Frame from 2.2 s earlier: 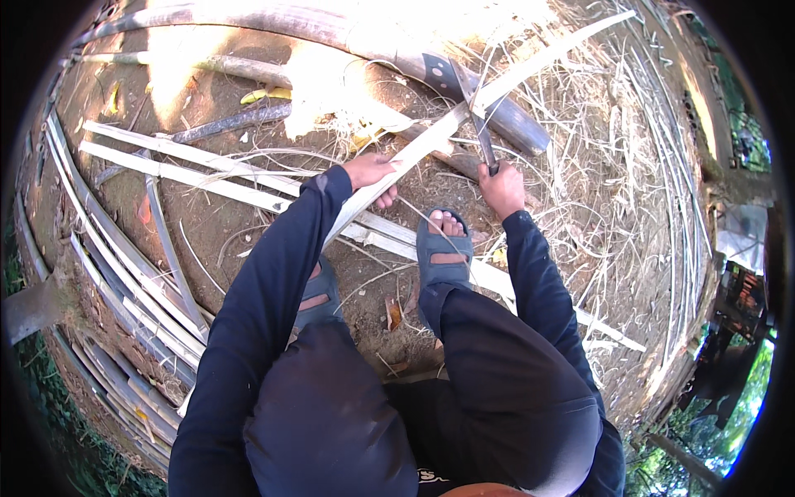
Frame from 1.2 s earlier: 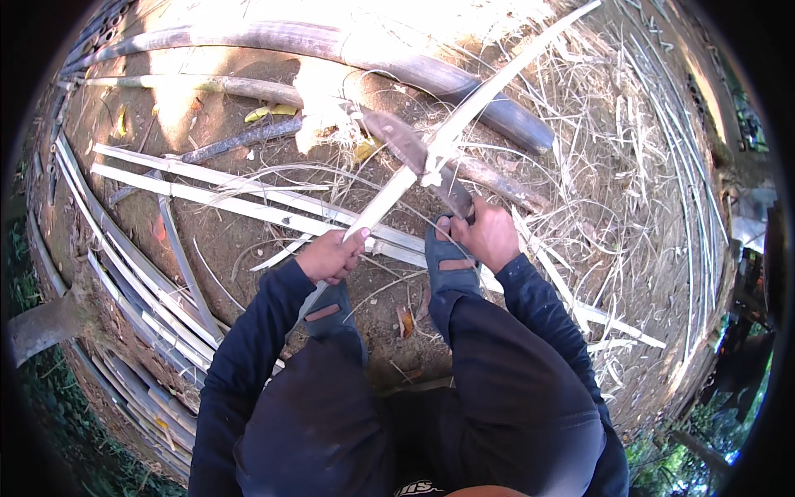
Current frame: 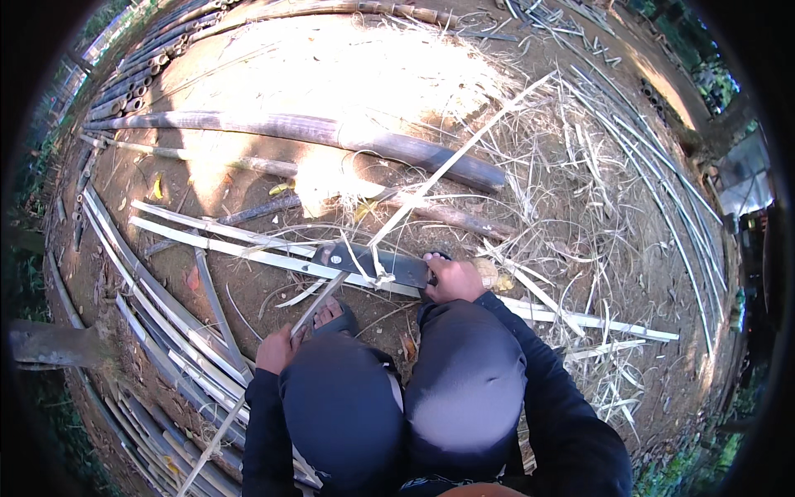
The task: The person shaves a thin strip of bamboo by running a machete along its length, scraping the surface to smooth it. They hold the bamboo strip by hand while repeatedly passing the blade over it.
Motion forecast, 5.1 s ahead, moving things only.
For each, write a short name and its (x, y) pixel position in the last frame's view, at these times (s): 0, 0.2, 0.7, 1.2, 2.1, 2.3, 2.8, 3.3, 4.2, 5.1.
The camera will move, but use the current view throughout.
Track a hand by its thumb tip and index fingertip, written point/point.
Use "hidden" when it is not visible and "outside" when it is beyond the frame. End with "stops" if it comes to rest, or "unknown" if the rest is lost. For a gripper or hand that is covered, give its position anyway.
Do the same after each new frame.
long flat bamboo strip: (360, 257) (318, 250) (182, 143) hidden hidden hidden hidden hidden hidden (129, 409)
machete with holes in its blade: (391, 267) (375, 231) (440, 39) hidden outside outside (659, 75) hidden (408, 118) (412, 120)
left hand: (301, 329)/(289, 337) (267, 309)/(254, 313) (134, 182)/(117, 190) unknown
right hand: (428, 287)/(434, 261) (417, 265)/(426, 250) (479, 198)/(512, 203) outside (431, 39)/(464, 20) (467, 52)/(516, 55) (543, 224)/(566, 235) (563, 282)/(601, 244) (478, 265)/(514, 245) (485, 176)/(499, 168)

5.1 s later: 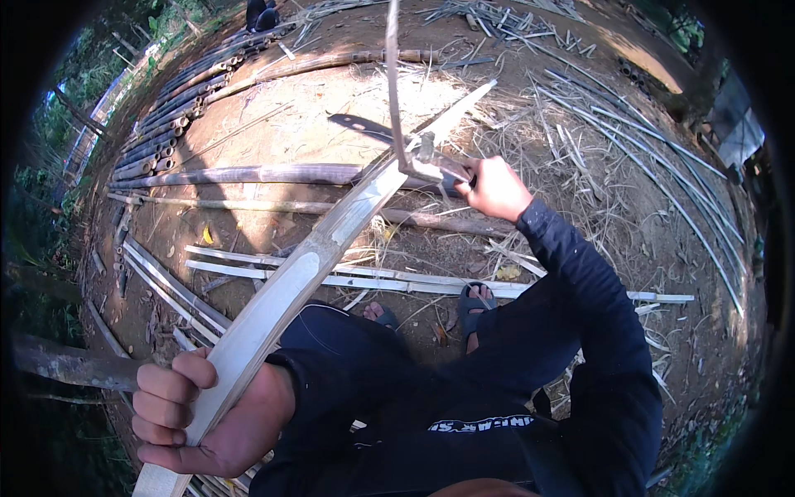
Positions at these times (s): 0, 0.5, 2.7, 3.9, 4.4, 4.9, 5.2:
long flat bamboo strip: (311, 261) (305, 232) (339, 208) (331, 228) (291, 180) (298, 186) (308, 188)
machete with holes in its blade: (410, 159) (475, 110) (456, 112) (477, 160) (372, 174) (389, 154) (405, 125)
left hand: (150, 448)/(184, 431) (137, 410)/(169, 402) (132, 406)/(162, 396) (112, 380)/(132, 395) (163, 250)/(190, 250) (157, 277)/(181, 278) (152, 298)/(174, 305)
right hand: (461, 184)/(471, 177) (499, 142)/(517, 147) (477, 141)/(488, 142) (488, 162)/(494, 175) (430, 189)/(435, 176) (433, 165)/(441, 163) (441, 156)/(450, 153)

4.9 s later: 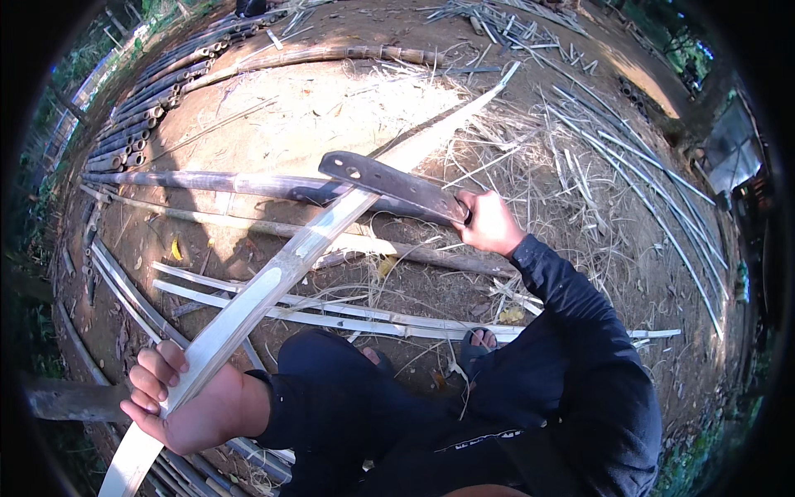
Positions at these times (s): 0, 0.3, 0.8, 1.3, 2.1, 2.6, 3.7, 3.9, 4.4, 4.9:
long flat bamboo strip: (298, 255) (310, 248) (298, 260) (296, 270) (197, 316) (278, 344) (366, 370) (378, 381) (391, 370) (459, 252)
machete with holes in its blade: (410, 190) (432, 153) (410, 188) (458, 152) (452, 258) (482, 350) (482, 350) (482, 350) (482, 350) (465, 299)
left hand: (126, 406)/(157, 407) (128, 423)/(157, 430) (128, 434)/(154, 439) (129, 435)/(150, 440) (92, 404)/(113, 405) outside outside/(285, 452) (237, 465)/(279, 407) (241, 403)/(308, 345) (425, 341)/(432, 357)
right hand: (460, 207)/(468, 203) (468, 194)/(476, 189) (459, 197)/(467, 192) (487, 187)/(495, 185) (458, 285)/(467, 273) (433, 200)/(434, 163) (379, 271)/(399, 277) (386, 275)/(406, 276) (399, 276)/(416, 277) (416, 287)/(435, 296)

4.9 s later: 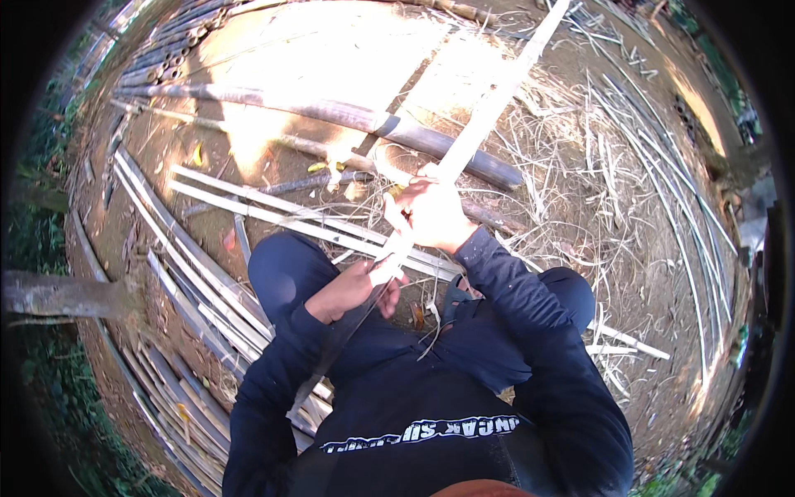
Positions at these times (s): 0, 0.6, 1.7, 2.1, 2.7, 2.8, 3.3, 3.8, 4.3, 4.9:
long flat bamboo strip: (441, 180) (438, 185) (446, 204) (445, 205) (444, 194) (446, 187) (441, 205) (437, 184) (440, 192) (462, 159)
machete with holes in its blade: (447, 236) (450, 217) (426, 244) (423, 254) (488, 156) (439, 224) (466, 172) (536, 105) (532, 140) (465, 188)
left hand: (391, 259)/(397, 279) (378, 271)/(393, 282) (412, 234)/(428, 237) (387, 229)/(412, 228) (396, 264)/(406, 267) (392, 267)/(401, 268) (374, 302)/(385, 311) (341, 368)/(347, 376) (358, 324)/(337, 314) (404, 285)/(399, 274)
right hand: (392, 203)/(410, 216) (452, 261)/(467, 249) (451, 291)/(451, 258) (484, 263)/(455, 239) (536, 206)/(519, 171) (515, 230)/(482, 204) (521, 189)/(499, 166) (553, 149)/(551, 127) (542, 171)/(541, 155) (519, 206)/(502, 181)

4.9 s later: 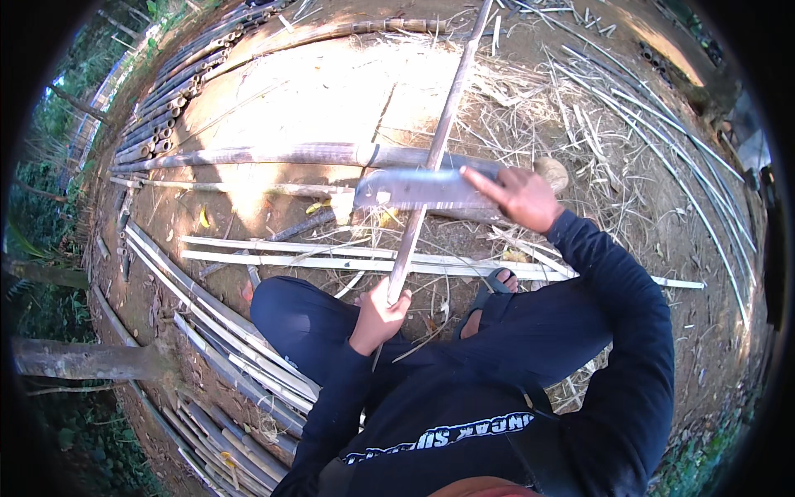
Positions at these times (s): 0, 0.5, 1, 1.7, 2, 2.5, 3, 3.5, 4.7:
long flat bamboo strip: (432, 164) (434, 182) (461, 181) (431, 175) (418, 176) (436, 148) (453, 164) (451, 151) (434, 171)
machete with holes in its blade: (435, 189) (517, 92) (521, 71) (471, 83) (521, 40) (523, 84) (442, 248) (451, 168) (513, 49)
left hand: (407, 296)/(400, 287) (390, 347)/(386, 343) (408, 358)/(400, 354) (380, 382)/(368, 380) (374, 387)/(361, 386) (404, 324)/(389, 326) (424, 272)/(425, 286) (420, 284)/(412, 296) (384, 385)/(377, 399)
right hand: (496, 192)/(468, 172) (538, 144)/(531, 110) (546, 113)/(541, 86) (513, 97)/(499, 72) (528, 63)/(527, 53) (530, 113)/(530, 111) (491, 244)/(460, 226) (498, 177)/(480, 152) (535, 76)/(527, 61)

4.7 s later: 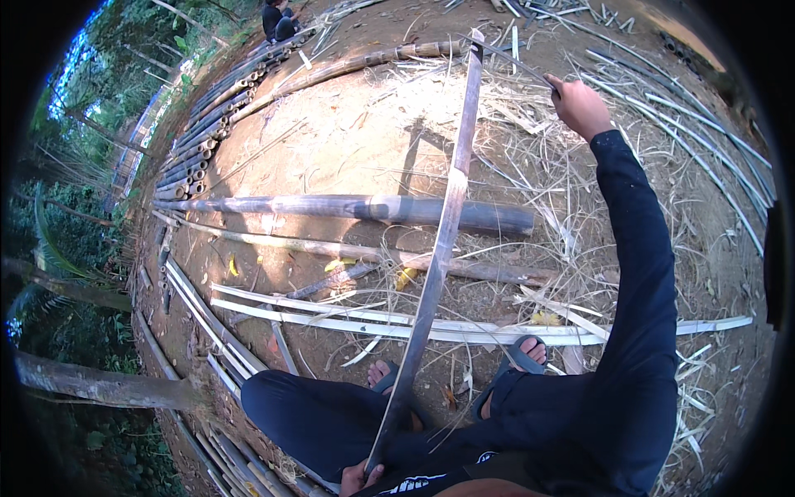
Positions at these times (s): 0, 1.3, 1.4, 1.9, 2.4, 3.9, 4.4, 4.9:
long flat bamboo strip: (447, 230) (450, 221) (450, 216) (450, 228) (449, 239) (445, 251) (453, 238) (464, 228)
machete with holes in its blade: (522, 67) (534, 129) (522, 162) (442, 324) (452, 287) (458, 228) (454, 284) (494, 164)
left hand: (381, 463)/(376, 473) (392, 422)/(388, 416) (400, 405)/(393, 394) (411, 400)/(393, 381) (411, 401)/(390, 384) (400, 418)/(384, 407) stops
right hand: (554, 98)/(542, 79) (552, 168)/(549, 150) (550, 212)/(541, 177) (510, 312)/(466, 296) (523, 282)/(479, 262) (531, 243)/(497, 209) (517, 271)/(478, 258) (552, 176)/(531, 145)

